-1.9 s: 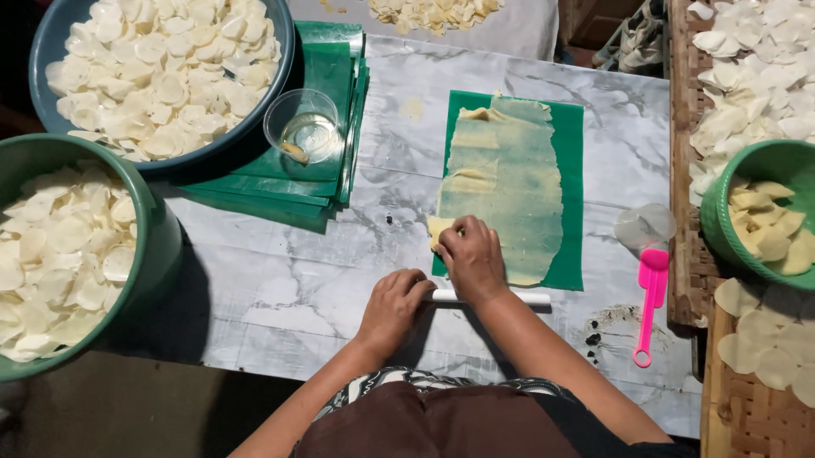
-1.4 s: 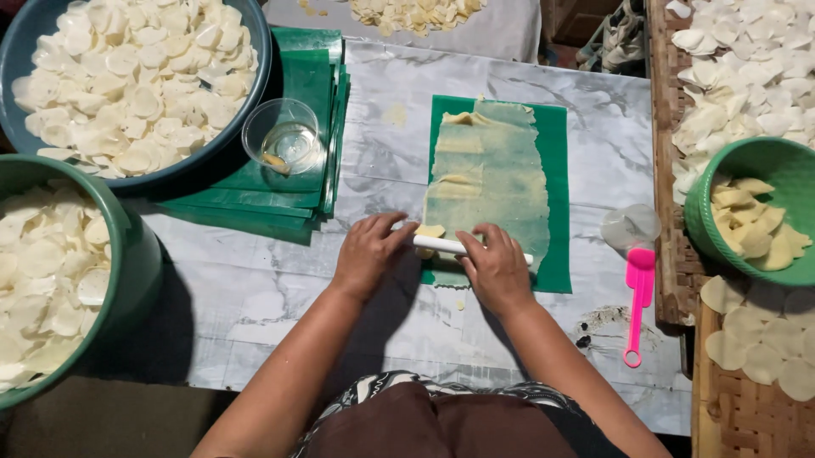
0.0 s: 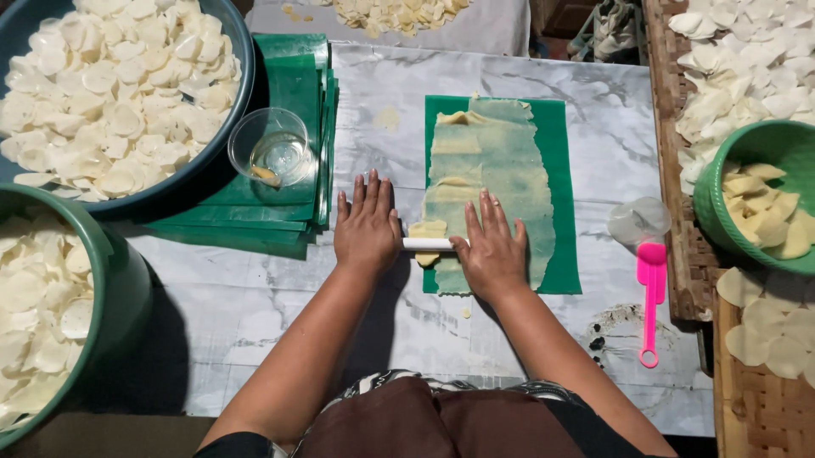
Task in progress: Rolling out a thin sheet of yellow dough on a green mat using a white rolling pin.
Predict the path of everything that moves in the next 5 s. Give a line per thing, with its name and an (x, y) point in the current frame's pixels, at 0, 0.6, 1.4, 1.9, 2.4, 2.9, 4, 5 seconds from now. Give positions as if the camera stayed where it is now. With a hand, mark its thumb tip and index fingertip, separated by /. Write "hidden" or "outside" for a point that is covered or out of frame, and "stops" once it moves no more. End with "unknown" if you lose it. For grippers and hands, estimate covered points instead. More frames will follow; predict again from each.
white rolling pin: (446, 244) (446, 244) (449, 262) (453, 262) (452, 266) (457, 305) (455, 199) (452, 215)
left hand: (395, 211)/(386, 180) (401, 214)/(388, 180) (400, 238)/(386, 205) (405, 246)/(390, 211) (406, 264)/(395, 227) (383, 304)/(405, 283) (416, 143)/(399, 119) (414, 186)/(399, 159)
right hand: (451, 237)/(469, 205) (454, 231)/(473, 196) (456, 266)/(471, 226) (453, 275)/(476, 230) (453, 280)/(477, 234) (496, 316)/(485, 286) (470, 155)/(495, 123) (469, 204)/(488, 169)

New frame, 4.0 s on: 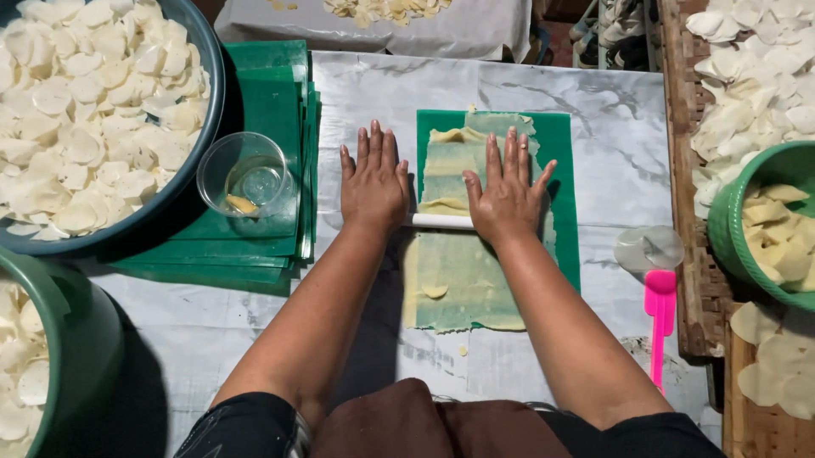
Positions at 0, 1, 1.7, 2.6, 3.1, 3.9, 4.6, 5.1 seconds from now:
white rolling pin: (448, 221) (445, 238) (449, 239) (458, 253) (446, 277) (439, 313) (447, 278) (442, 215)
left hand: (407, 160)/(389, 133) (405, 206)/(389, 175) (402, 197)/(384, 164) (402, 242)/(388, 212) (391, 259)/(381, 220) (381, 303)/(364, 264) (387, 281)/(392, 265) (401, 191)/(383, 164)
right hand: (464, 173)/(492, 138) (463, 225)/(483, 187) (450, 241)/(470, 192) (464, 263)/(476, 233) (456, 275)/(475, 235) (459, 319)/(468, 282) (500, 290)/(482, 272) (459, 201)/(479, 165)

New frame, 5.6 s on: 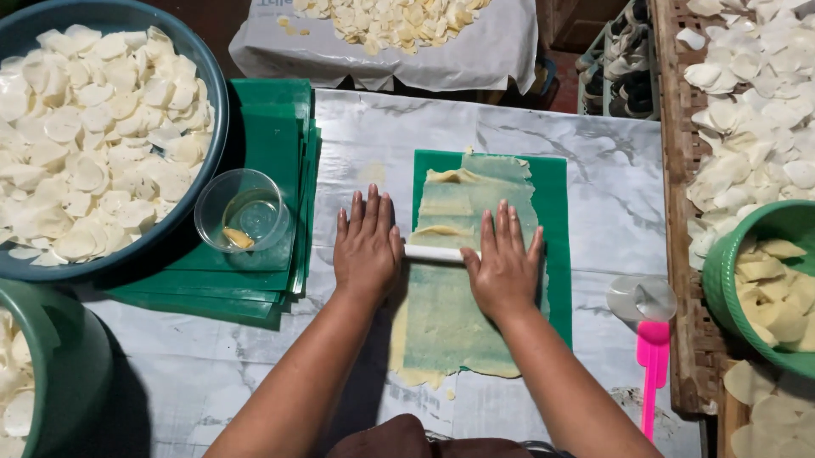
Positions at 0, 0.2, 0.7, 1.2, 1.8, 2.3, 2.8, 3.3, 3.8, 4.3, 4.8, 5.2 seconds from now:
white rolling pin: (443, 254) (444, 240) (445, 237) (444, 240) (451, 207) (445, 226) (451, 204) (447, 253) (468, 186) (461, 179) (463, 179) (453, 190)
left hand: (397, 229)/(385, 194) (397, 208)/(381, 176) (397, 198)/(381, 167) (393, 203)/(380, 170) (395, 145)/(373, 120) (395, 198)/(381, 169) (398, 155)/(380, 122) (397, 260)/(391, 232) (415, 187)/(420, 169) (417, 178)/(408, 145) (416, 168)/(404, 140) (403, 184)/(388, 158)
right hand: (460, 249)/(485, 213) (462, 217)/(485, 181) (461, 211)/(484, 176) (457, 230)/(476, 194) (463, 162)/(481, 130) (458, 218)/(480, 179) (467, 171)/(486, 136) (483, 268)/(481, 242) (492, 200)/(486, 174) (476, 190)/(498, 154) (468, 191)/(491, 154) (460, 203)/(485, 166)

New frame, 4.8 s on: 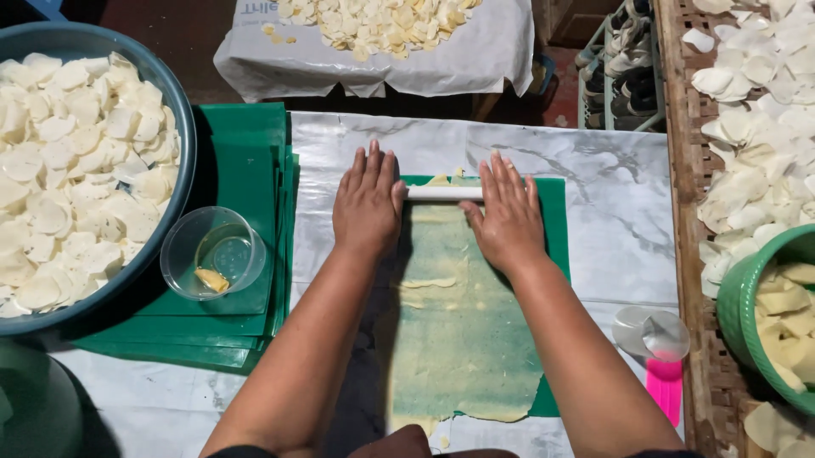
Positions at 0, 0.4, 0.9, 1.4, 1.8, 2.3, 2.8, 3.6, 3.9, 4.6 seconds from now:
white rolling pin: (455, 193) (444, 206) (445, 191) (447, 176) (444, 239) (440, 210) (434, 199) (430, 177) (437, 198) (440, 234)
left hand: (403, 184)/(390, 153) (390, 201)/(373, 173) (393, 169)/(374, 135) (394, 144)/(376, 115) (390, 228)/(376, 193) (382, 165)/(365, 133) (380, 141)/(355, 110) (366, 103)/(336, 76) (374, 139)/(345, 112) (384, 200)/(364, 163)
right hand: (460, 206)/(483, 166) (451, 220)/(477, 179) (452, 187)/(481, 146) (451, 164)/(475, 128) (470, 247)/(465, 227) (446, 192)/(462, 151) (439, 170)/(463, 124) (445, 145)/(464, 103) (463, 217)/(458, 192) (458, 211)/(473, 175)

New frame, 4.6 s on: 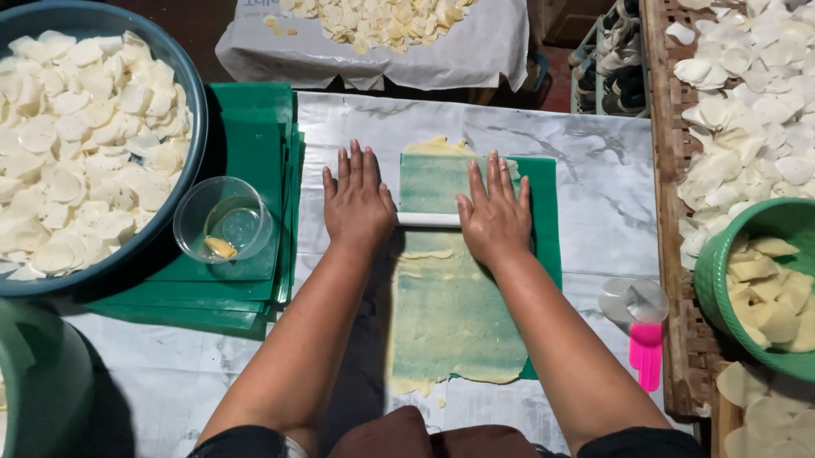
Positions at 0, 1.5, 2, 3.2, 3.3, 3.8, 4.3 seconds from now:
white rolling pin: (439, 220) (435, 278) (438, 278) (437, 287) (432, 279) (434, 300) (431, 308)
left hand: (386, 186)/(368, 150) (385, 252)/(372, 215) (385, 253)/(370, 216) (372, 251)/(354, 218) (376, 226)/(356, 190) (376, 276)/(356, 232) (386, 267)/(367, 228)
right hand: (457, 198)/(472, 164) (454, 271)/(477, 235) (455, 290)/(456, 256) (464, 272)/(474, 240) (453, 247)/(472, 210) (456, 282)/(480, 247) (449, 280)/(469, 241)

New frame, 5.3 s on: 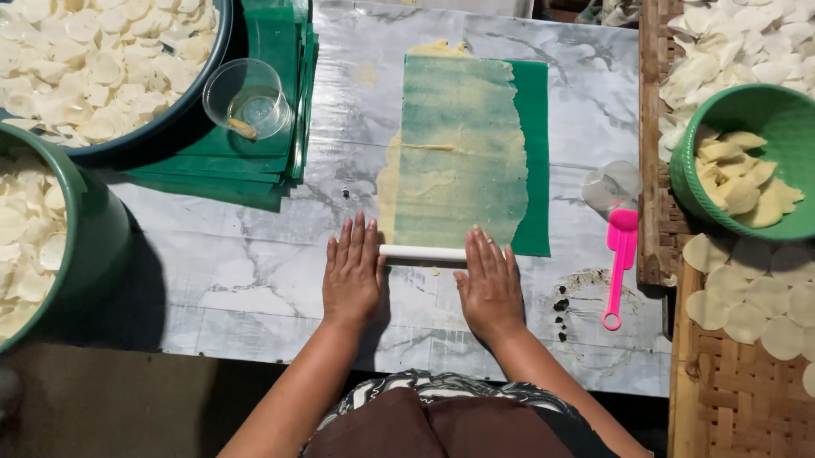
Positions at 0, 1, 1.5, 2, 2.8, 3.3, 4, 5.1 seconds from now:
white rolling pin: (433, 253) (466, 158) (465, 178) (457, 181) (469, 193) (472, 195) (471, 194) (467, 189)
small piece of yellow dough: hidden hidden hidden hidden hidden hidden (755, 180) (603, 172)
left hand: (385, 257)/(372, 222) (429, 133)/(411, 106) (425, 168)/(418, 133) (394, 196)/(399, 176) (421, 231)/(417, 212) (424, 228)/(422, 211) (422, 231)/(420, 212) (421, 228)/(415, 214)
right hand: (454, 272)/(468, 236) (481, 132)/(498, 102) (479, 178)/(495, 147) (758, 178)/(758, 167) (708, 182)/(715, 191) (603, 199)/(610, 166) (743, 193)/(752, 194) (628, 175)/(619, 161)

